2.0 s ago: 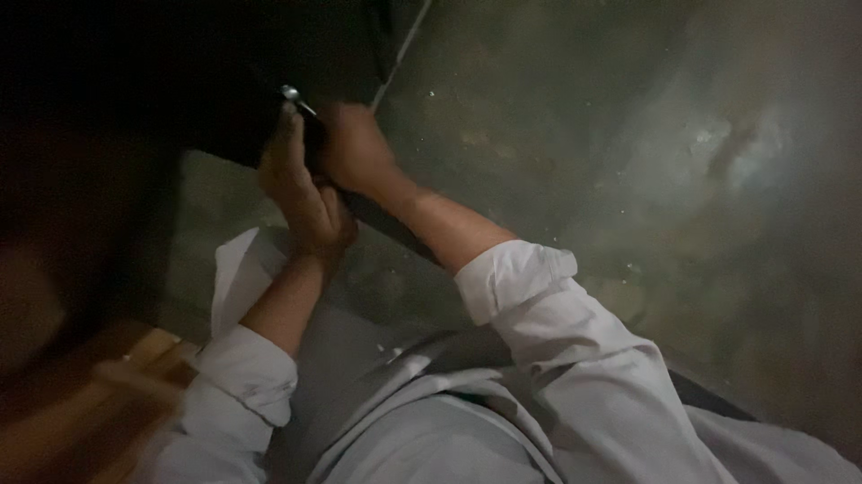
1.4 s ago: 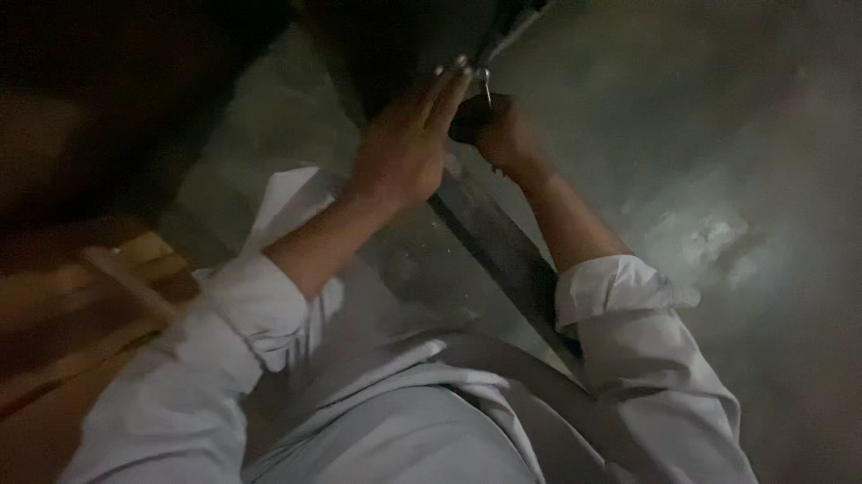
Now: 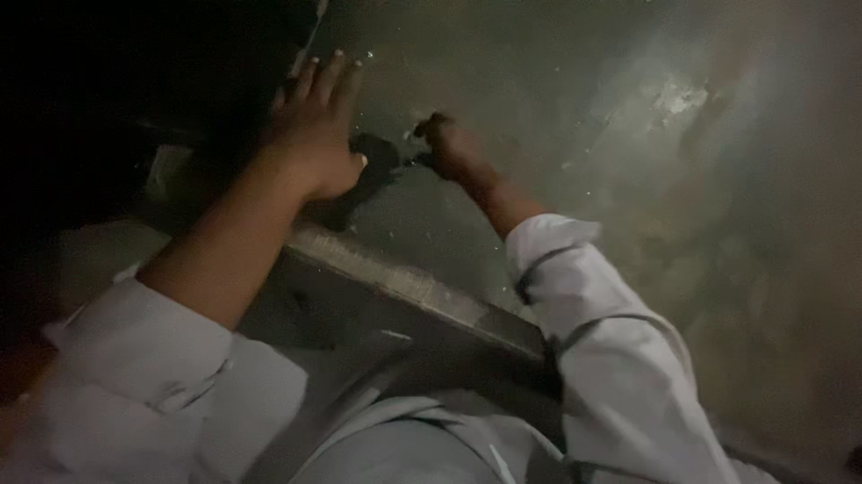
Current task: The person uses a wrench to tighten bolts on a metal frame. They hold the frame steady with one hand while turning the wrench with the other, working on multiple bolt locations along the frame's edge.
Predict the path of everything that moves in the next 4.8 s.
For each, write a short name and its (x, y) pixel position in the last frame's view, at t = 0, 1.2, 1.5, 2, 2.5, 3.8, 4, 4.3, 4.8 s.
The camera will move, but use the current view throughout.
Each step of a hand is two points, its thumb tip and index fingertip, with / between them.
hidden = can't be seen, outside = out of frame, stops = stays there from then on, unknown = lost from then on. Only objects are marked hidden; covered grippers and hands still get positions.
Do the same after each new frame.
silver combination wrench: hidden (291, 70) (284, 70) (270, 95) (263, 91) (259, 78) (270, 89) (271, 106) (268, 97)
left hand: (358, 161)/(350, 60) (203, 198)/(168, 148) (213, 182)/(181, 126) (216, 162)/(212, 100) (218, 152)/(215, 77) (196, 153)/(157, 71) (195, 150)/(153, 73) (215, 148)/(192, 72) (216, 148)/(198, 70)
right hand: (419, 151)/(422, 130) (279, 40)/(303, 42) (284, 25)/(300, 47) (275, 41)/(284, 67) (275, 77)/(267, 90) (263, 54)/(260, 69) (278, 69)/(263, 82) (287, 96)/(281, 107) (273, 78)/(276, 91)

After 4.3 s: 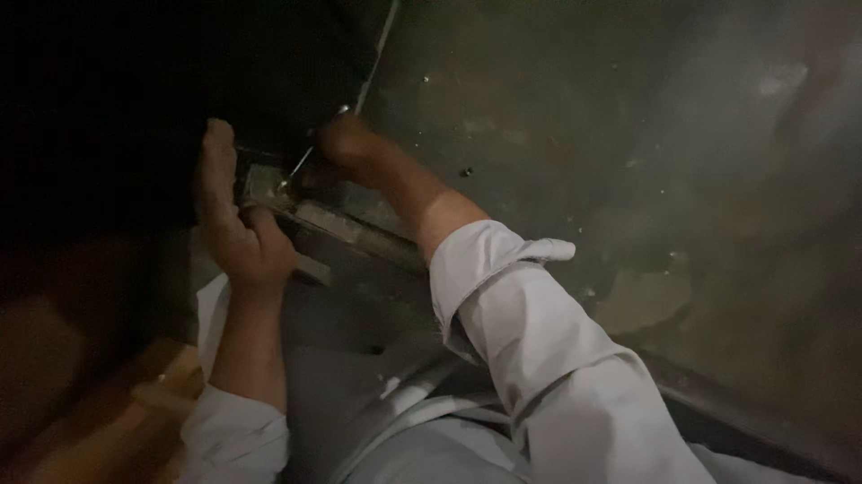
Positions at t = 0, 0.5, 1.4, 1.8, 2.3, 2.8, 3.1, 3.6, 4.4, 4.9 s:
silver combination wrench: (311, 149) (311, 142) (323, 137) (310, 137) (324, 156) (284, 104) (251, 170) (329, 133) (322, 141) (278, 149)
left hand: (244, 190)/(215, 135) (245, 190)/(219, 133) (292, 162)/(277, 94) (251, 191)/(256, 95) (245, 199)/(254, 103) (240, 199)/(237, 91) (224, 185)/(217, 93) (232, 198)/(219, 88) (233, 211)/(226, 89) (231, 205)/(226, 82)
right hand: (322, 139)/(320, 149) (312, 125)/(317, 135) (314, 120)/(316, 130) (311, 125)/(320, 132) (320, 161)/(327, 157) (292, 146)/(289, 104) (287, 189)/(258, 147) (327, 130)/(327, 135) (309, 160)/(306, 152) (303, 175)/(287, 132)

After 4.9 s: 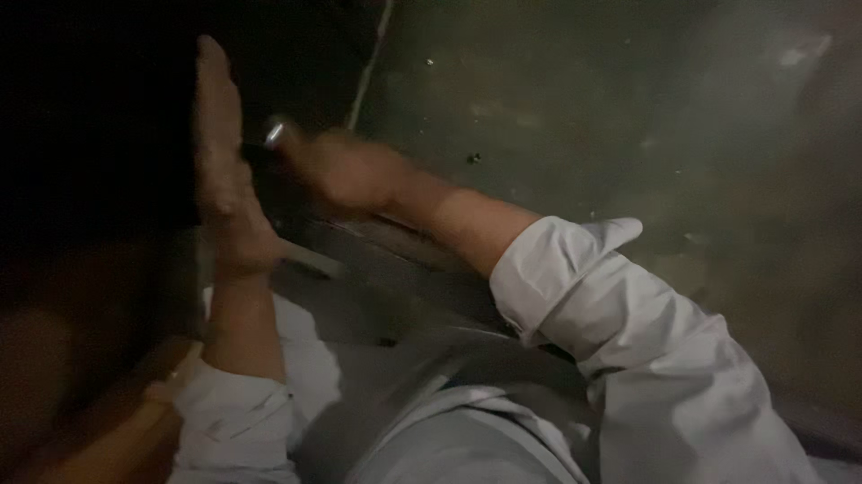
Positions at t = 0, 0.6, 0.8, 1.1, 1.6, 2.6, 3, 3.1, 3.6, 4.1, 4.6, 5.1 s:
silver combination wrench: (276, 137) (329, 115) (332, 129) (332, 130) (274, 134) (331, 132) (276, 79) (267, 93) (325, 121) (331, 126) (329, 137) (318, 110)
left hand: (231, 199)/(218, 66) (231, 200)/(220, 70) (231, 208)/(223, 71) (240, 214)/(235, 78) (239, 207)/(226, 75) (232, 207)/(227, 70) (235, 206)/(223, 72) (233, 208)/(216, 71) (242, 212)/(222, 72) (236, 211)/(225, 72) (246, 210)/(235, 76) (260, 215)/(242, 77)
right hand: (304, 164)/(285, 119) (332, 103)/(331, 107) (323, 128)/(318, 129) (329, 119)/(317, 139) (303, 163)/(284, 118) (319, 162)/(322, 155) (291, 134)/(293, 72) (292, 145)/(288, 75) (332, 134)/(331, 105) (325, 113)/(313, 133) (331, 121)/(313, 145) (300, 145)/(303, 114)

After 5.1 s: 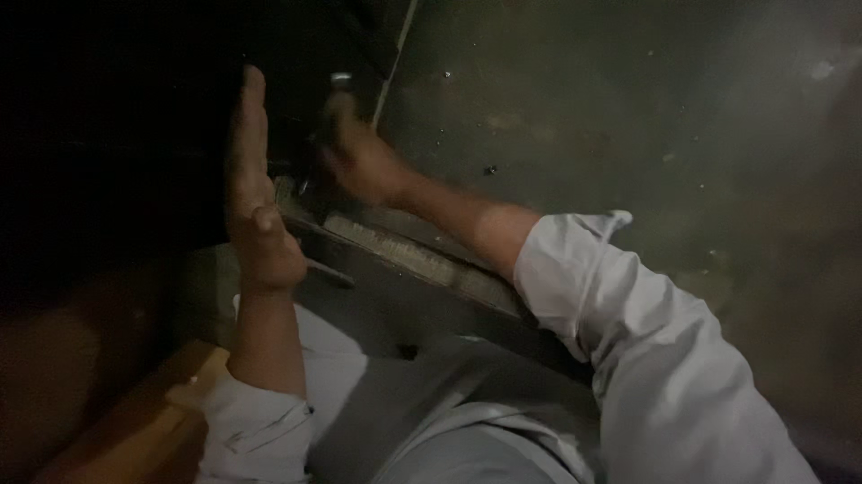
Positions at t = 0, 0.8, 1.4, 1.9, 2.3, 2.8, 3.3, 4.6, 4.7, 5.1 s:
silver combination wrench: (327, 124) (345, 142) (343, 146) (283, 165) (340, 121) (338, 145) (335, 143) (335, 131) stops
left hand: (276, 229)/(257, 97) (261, 229)/(244, 95) (258, 220)/(239, 87) (252, 221)/(234, 95) (250, 225)/(231, 93) (250, 224)/(232, 88) (251, 223)/(236, 90) (247, 226)/(227, 94) stops
right hand: (310, 158)/(313, 128) (343, 149)/(344, 136) (337, 140)/(329, 155) (311, 184)/(289, 139) (340, 121)/(348, 101) (328, 150)/(320, 161) (327, 140)/(320, 153) (340, 127)/(332, 119) (339, 125)/(333, 125) (338, 114)/(331, 121)

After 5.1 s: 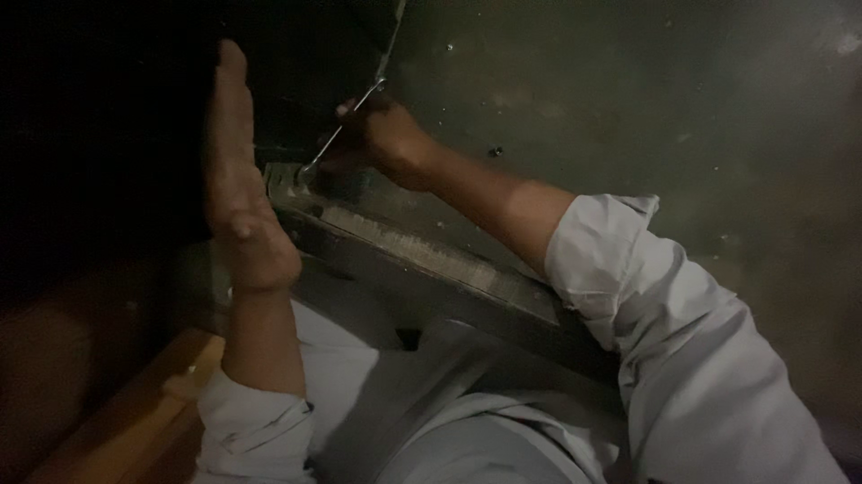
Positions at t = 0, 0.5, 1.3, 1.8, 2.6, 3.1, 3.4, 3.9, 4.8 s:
silver combination wrench: (343, 125) (335, 130) (333, 138) (335, 125) (341, 139) (339, 144) (338, 127) (329, 90) (352, 132)
right hand: (343, 105)/(335, 112) (327, 134)/(335, 153) (329, 166)/(334, 155) (324, 136)/(323, 131) (329, 131)/(331, 148) (318, 161)/(331, 164) (329, 115)/(340, 99) (330, 130)/(338, 62) (334, 143)/(344, 137)

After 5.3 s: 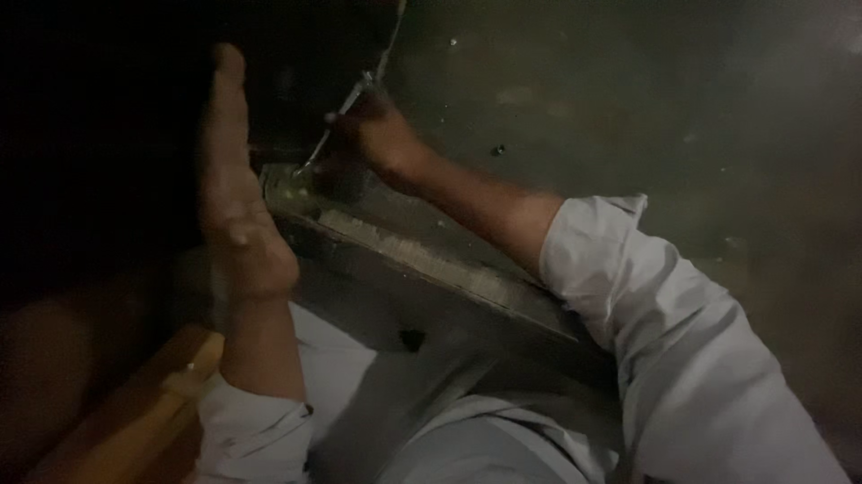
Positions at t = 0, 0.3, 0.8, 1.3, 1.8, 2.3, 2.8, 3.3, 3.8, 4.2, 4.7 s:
silver combination wrench: (335, 122) (286, 213) (348, 133) (346, 136) (292, 198) (348, 129) (329, 119) (350, 109) (345, 135) (319, 150) (358, 107)
right hand: (332, 123)/(341, 89) (297, 194)/(273, 172) (347, 139)/(346, 114) (335, 166)/(341, 145) (317, 191)/(291, 139) (346, 122)/(348, 113) (328, 139)/(322, 98) (353, 106)/(358, 61) (349, 124)/(345, 125) (325, 178)/(315, 122) (366, 112)/(358, 113)

